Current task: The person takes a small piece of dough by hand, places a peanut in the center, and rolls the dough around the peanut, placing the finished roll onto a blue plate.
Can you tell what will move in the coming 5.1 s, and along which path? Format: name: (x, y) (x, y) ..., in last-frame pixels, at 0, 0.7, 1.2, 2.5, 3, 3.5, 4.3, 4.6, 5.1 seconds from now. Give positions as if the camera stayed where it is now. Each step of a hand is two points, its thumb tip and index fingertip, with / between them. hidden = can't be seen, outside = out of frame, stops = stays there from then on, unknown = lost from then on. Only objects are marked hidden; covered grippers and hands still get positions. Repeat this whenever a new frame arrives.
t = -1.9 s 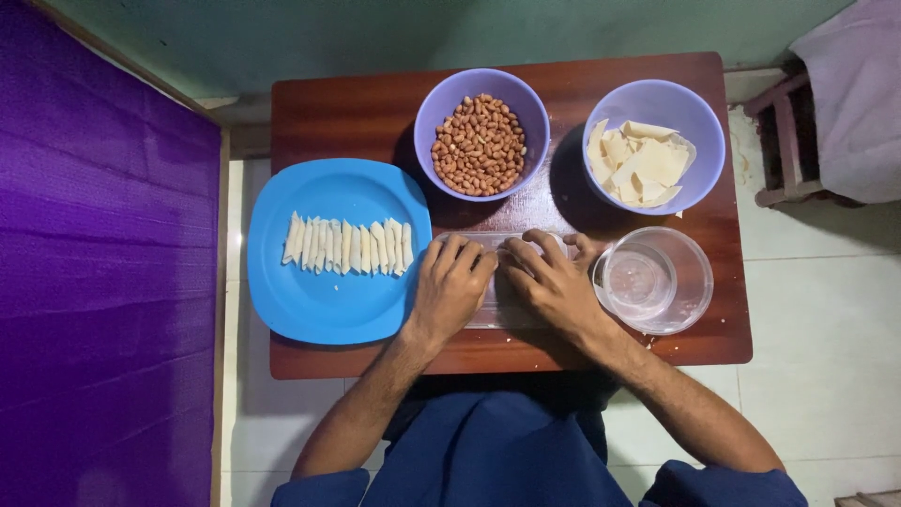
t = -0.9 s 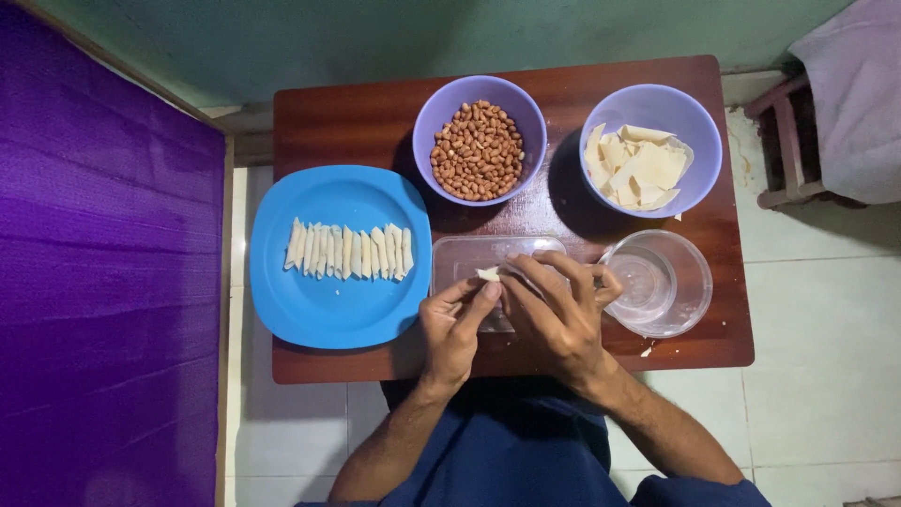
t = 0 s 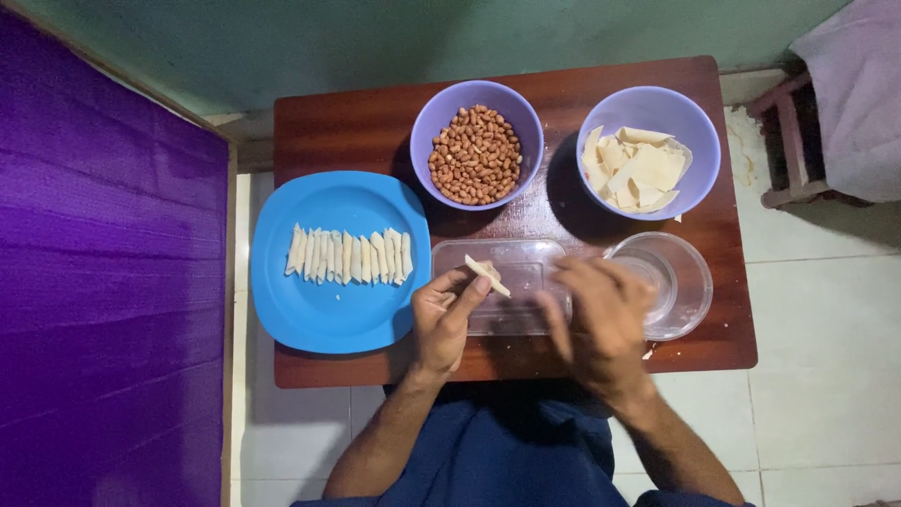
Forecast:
rolled dough stick: (487, 276) (495, 284) (502, 288) (502, 287) (504, 293) (511, 294) (512, 292) (508, 285) (506, 286)
left hand: (488, 277)/(490, 272) (495, 289)/(498, 278) (507, 304)/(513, 293) (512, 302)/(513, 295) (507, 291)/(509, 283) stops
right hand: (542, 290)/(555, 275) (604, 312)/(628, 296) (531, 326)/(537, 337) (527, 317)/(520, 316) (599, 305)/(602, 297) (550, 324)/(560, 295) (617, 298)/(621, 286) (551, 328)/(550, 337) (540, 321)/(537, 326)

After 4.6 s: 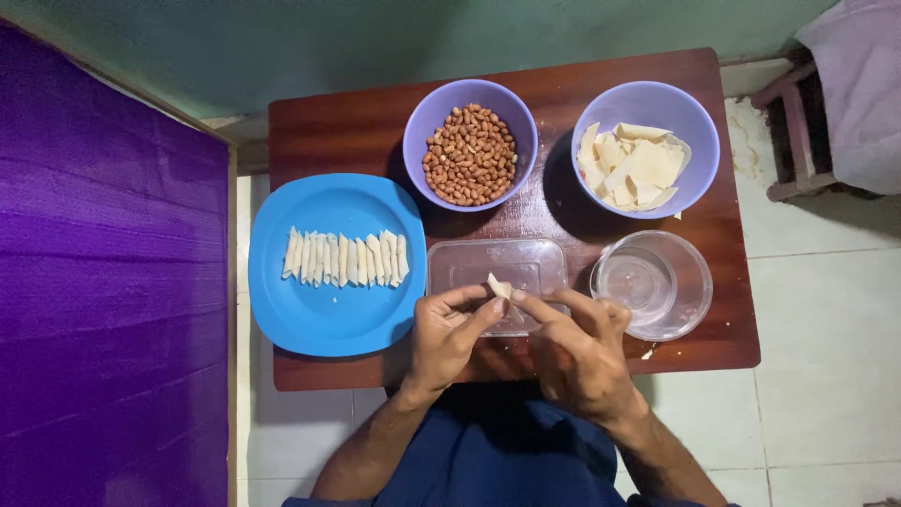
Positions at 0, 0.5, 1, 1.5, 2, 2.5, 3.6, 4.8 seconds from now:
rolled dough stick: (500, 289) (497, 289) (504, 302) (500, 296) (496, 291) (495, 295) (489, 299) (486, 315)
left hand: (504, 302)/(507, 289) (504, 298)/(505, 288) (507, 303)/(507, 293) (507, 298)/(505, 286) (506, 301)/(501, 287) (503, 308)/(498, 297) (510, 312)/(497, 297) (500, 331)/(491, 325)
right hand: (543, 332)/(541, 341) (532, 325)/(528, 331) (547, 307)/(546, 282) (522, 316)/(508, 291) (525, 319)/(506, 291) (509, 337)/(509, 294) (505, 331)/(502, 299) (538, 333)/(503, 323)

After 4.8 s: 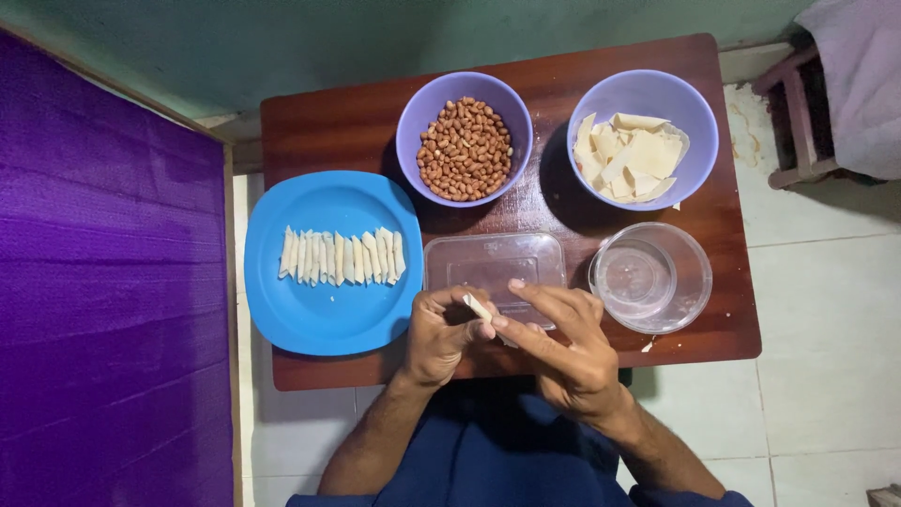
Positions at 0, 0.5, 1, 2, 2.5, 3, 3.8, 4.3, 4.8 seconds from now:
rolled dough stick: (481, 311) (492, 315) (489, 300) (494, 310) (470, 313) (409, 333) (282, 260) (293, 259) (292, 257)
left hand: (496, 327)/(488, 321) (494, 322)/(491, 312) (502, 313)/(496, 304) (496, 314)/(492, 306) (478, 325)/(471, 309) (400, 341)/(391, 331) (268, 278)/(263, 273) (282, 275)/(279, 269) (281, 276)/(278, 270)
right hand: (535, 329)/(499, 319) (542, 331)/(527, 310) (531, 342)/(533, 314) (515, 338)/(539, 284) (478, 325)/(489, 287) (407, 343)/(391, 311) (279, 261)/(264, 254) (295, 249)/(270, 243) (294, 248)/(280, 247)

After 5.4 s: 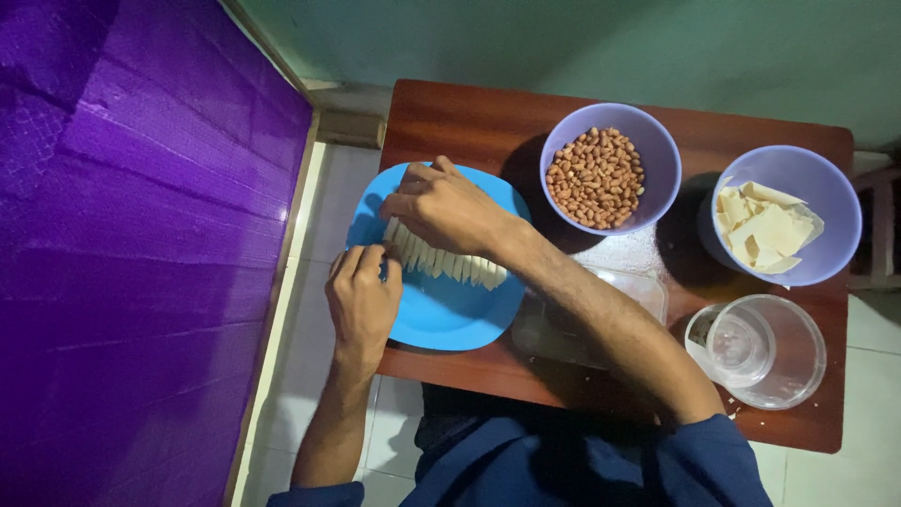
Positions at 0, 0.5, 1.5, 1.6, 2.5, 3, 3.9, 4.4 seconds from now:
rolled dough stick: (390, 232) (413, 222) stops
flat dough piece: hidden hidden hidden hidden (864, 219) (811, 203) (853, 202) (843, 208)
left hand: (383, 257)/(382, 250) (472, 236)/(442, 268) (785, 214)/(788, 195) (775, 211)/(779, 194) (728, 224)/(738, 222) (784, 204)/(821, 187) (839, 208)/(849, 199) (839, 201)/(860, 185)
right hand: (399, 220)/(394, 216) (458, 194)/(481, 193) (783, 262)/(787, 201) (794, 250)/(785, 212) (888, 211)/(874, 199) (863, 215)/(855, 200) (889, 217)/outside (872, 210)/(879, 159)

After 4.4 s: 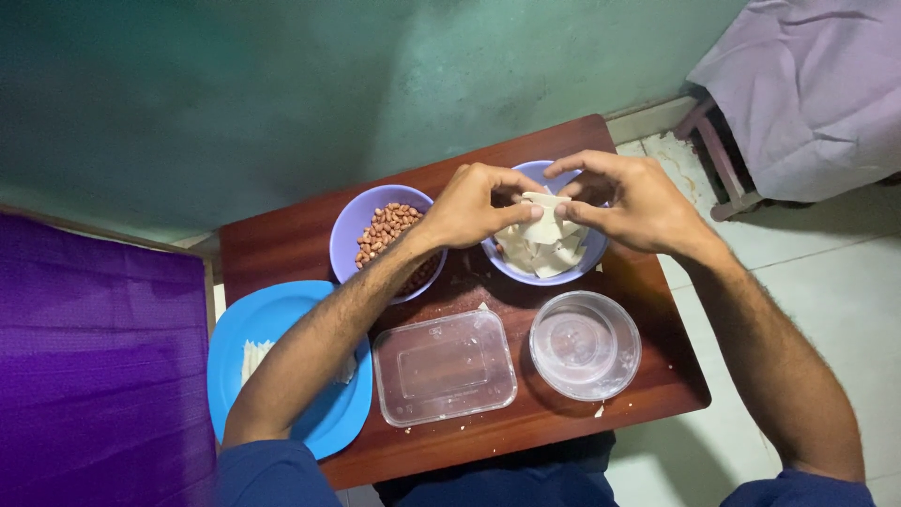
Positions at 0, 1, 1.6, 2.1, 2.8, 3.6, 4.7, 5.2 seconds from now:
flat dough piece: (545, 217) (510, 212) (528, 204) (532, 210) (518, 200) (505, 216) hidden hidden
left hand: (539, 213)/(550, 192) (510, 223)/(522, 180) (539, 225)/(531, 222) (527, 192)/(528, 219) (512, 202)/(528, 184) (513, 219)/(516, 203) (509, 238)/(501, 232) (516, 238)/(511, 216)
right hand: (562, 211)/(546, 170) (549, 204)/(553, 199) (549, 204)/(539, 207) (549, 203)/(546, 215) (562, 199)/(561, 197) (561, 221)/(568, 214) (562, 201)/(556, 203) (552, 208)/(556, 208)

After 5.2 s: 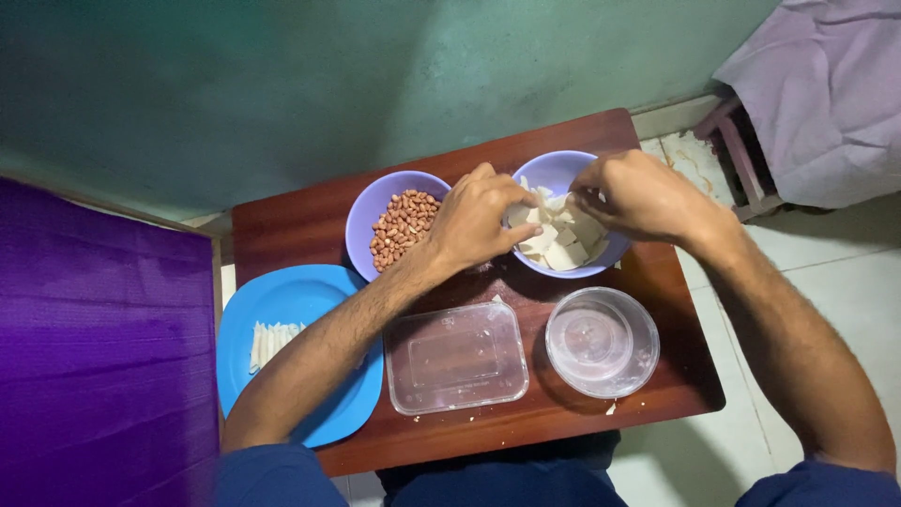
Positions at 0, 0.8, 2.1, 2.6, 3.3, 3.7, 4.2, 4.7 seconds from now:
square dough piece: hidden (560, 197) (567, 212) (566, 207) (557, 243) (512, 278) (455, 352) (435, 389)
left hand: (537, 231)/(533, 208) (535, 223)/(532, 216) (560, 221)/(558, 212) (549, 230)/(552, 202) (544, 245)/(540, 235) (492, 282)/(497, 283) (439, 342)/(439, 354) (404, 384)/(420, 407)
right hand: (576, 200)/(580, 202) (589, 185)/(586, 185) (581, 198)/(591, 192) (582, 197)/(576, 198) (561, 215)/(555, 219) (509, 280)/(503, 247) (452, 360)/(435, 299) (451, 386)/(434, 343)

